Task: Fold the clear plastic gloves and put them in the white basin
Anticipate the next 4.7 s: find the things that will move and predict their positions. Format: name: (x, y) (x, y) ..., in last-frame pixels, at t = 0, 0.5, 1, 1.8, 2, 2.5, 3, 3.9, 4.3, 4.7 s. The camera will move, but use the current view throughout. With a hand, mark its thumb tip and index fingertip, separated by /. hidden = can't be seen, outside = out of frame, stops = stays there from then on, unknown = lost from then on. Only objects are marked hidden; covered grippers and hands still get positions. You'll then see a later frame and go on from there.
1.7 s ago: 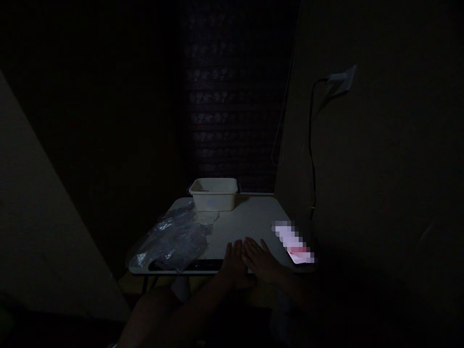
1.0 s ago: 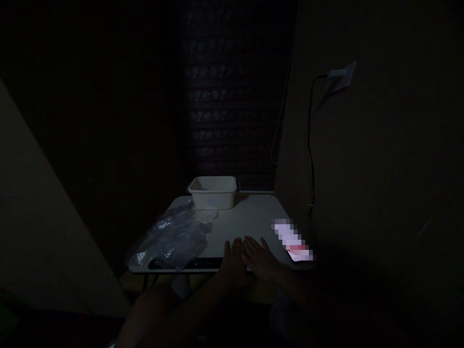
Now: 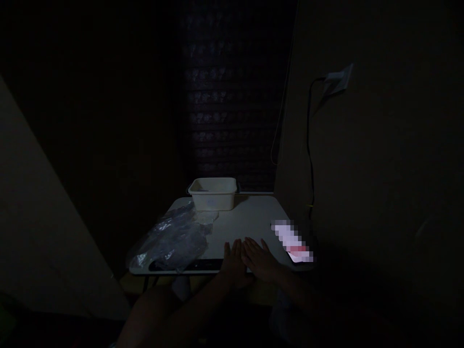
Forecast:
folded clear plastic glove: hidden (253, 252) (250, 254) (243, 253) (243, 253) (242, 253) (243, 246) (243, 237) (242, 220) (234, 191)
left hand: (257, 279)/(250, 247) (248, 268)/(248, 250) (242, 259)/(245, 259) (230, 249)/(231, 253) (231, 246)/(232, 250) (230, 246)/(231, 249) (231, 238)/(232, 243) (231, 229)/(232, 233) (216, 219)/(216, 205) (208, 203)/(209, 193)
right hand: (244, 258)/(241, 245) (254, 237)/(249, 235) (253, 234)/(249, 238) (246, 246)/(243, 249) (246, 246)/(243, 248) (244, 247)/(243, 250) (245, 239)/(241, 241) (244, 230)/(242, 231) (244, 214)/(241, 217) (237, 187)/(234, 188)

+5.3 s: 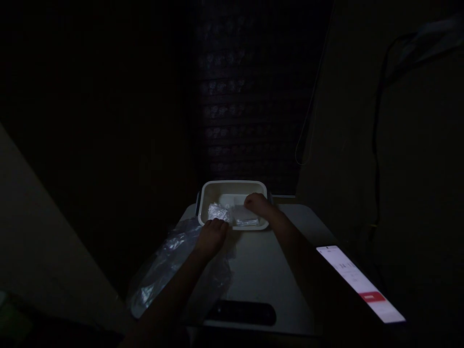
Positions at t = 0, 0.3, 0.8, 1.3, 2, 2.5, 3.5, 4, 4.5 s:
clear plastic glove: (214, 273) (214, 273) (214, 273) (214, 273) (214, 273) (214, 273) (222, 277) (227, 280) (234, 279)
left hand: (224, 232)/(226, 230) (225, 235)/(227, 235) (224, 226)/(226, 223) (225, 216)/(228, 204) (218, 233)/(215, 233) (215, 248)/(212, 247) unknown
right hand: (248, 205)/(244, 208) (248, 212)/(245, 213) (250, 197)/(244, 196) (266, 199)/(262, 195) (272, 210)/(268, 208) (272, 242)/(266, 239) (268, 254)/(263, 252) (248, 254)/(244, 235) (264, 235)/(260, 238)

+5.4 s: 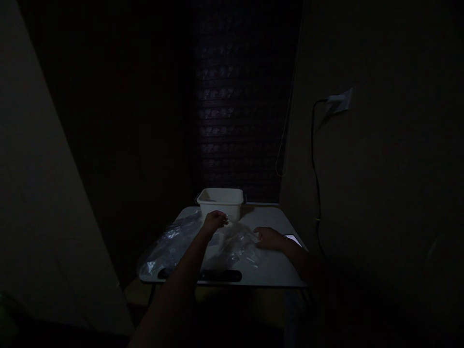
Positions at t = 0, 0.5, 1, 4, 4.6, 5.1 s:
clear plastic glove: (235, 246) (255, 243) (260, 249) (253, 245) (247, 248) (246, 245)
left hand: (225, 216)/(225, 217) (239, 226)/(237, 216) (224, 249)/(225, 249) (269, 285)/(264, 263) (273, 307)/(267, 277) (259, 262)/(257, 248)
right hand: (257, 248)/(252, 232) (265, 230)/(264, 233) (277, 236)/(275, 236) (276, 248)/(273, 247) (262, 243)/(259, 233) (272, 254)/(263, 252)

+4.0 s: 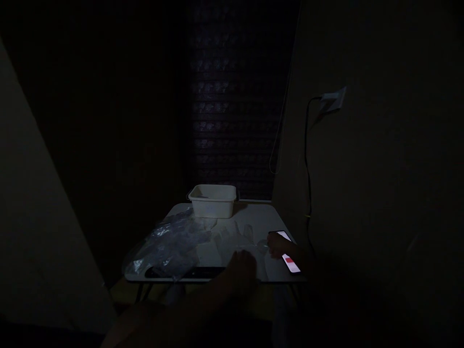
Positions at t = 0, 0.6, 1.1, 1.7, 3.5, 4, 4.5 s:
clear plastic glove: (244, 242) (239, 245) (238, 242) (241, 243) (235, 244) (241, 245) hidden
left hand: (260, 282)/(255, 260) (262, 303)/(258, 274) (250, 259)/(249, 245) (249, 253)/(245, 241) (218, 224)/(220, 232) (233, 220)/(235, 223) unknown
right hand: (267, 245)/(264, 244) (254, 240)/(251, 230) (263, 251)/(254, 249) (264, 266)/(252, 257) (256, 260)/(249, 259) (256, 256)/(250, 257) unknown

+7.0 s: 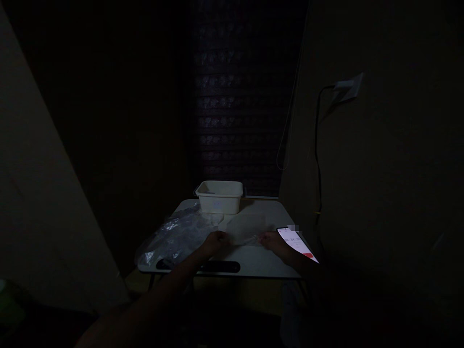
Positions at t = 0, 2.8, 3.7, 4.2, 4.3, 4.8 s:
clear plastic glove: (244, 231) (246, 244) (252, 252) (248, 250) stops
left hand: (232, 242)/(230, 240) (230, 251)/(231, 246) (242, 248)/(244, 244) (251, 259)/(243, 242) (250, 255)/(239, 240) (249, 254)/(244, 240)
right hand: (259, 239)/(257, 243) (262, 251)/(260, 246) (262, 241)/(259, 232) (250, 257)/(253, 243) (252, 256)/(256, 243) (251, 253)/(252, 240)

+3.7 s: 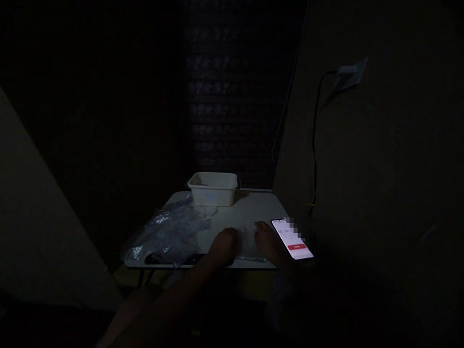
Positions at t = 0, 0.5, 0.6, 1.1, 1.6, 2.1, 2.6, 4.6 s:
clear plastic glove: (246, 244) (242, 242) (243, 242) (242, 242) (248, 243) (245, 244) (239, 231) (243, 238)
left hand: (236, 240)/(238, 236) (245, 251)/(236, 234) (244, 247)/(232, 232) (242, 246)/(237, 232) (242, 250)/(242, 242) (256, 270)/(257, 267) (227, 216)/(228, 218) unknown
right hand: (256, 233)/(253, 224) (244, 249)/(246, 235) (246, 248)/(249, 235) (245, 245)/(245, 232) (257, 228)/(255, 219) (261, 224)/(257, 219) (261, 215)/(249, 227) (258, 232)/(257, 231)

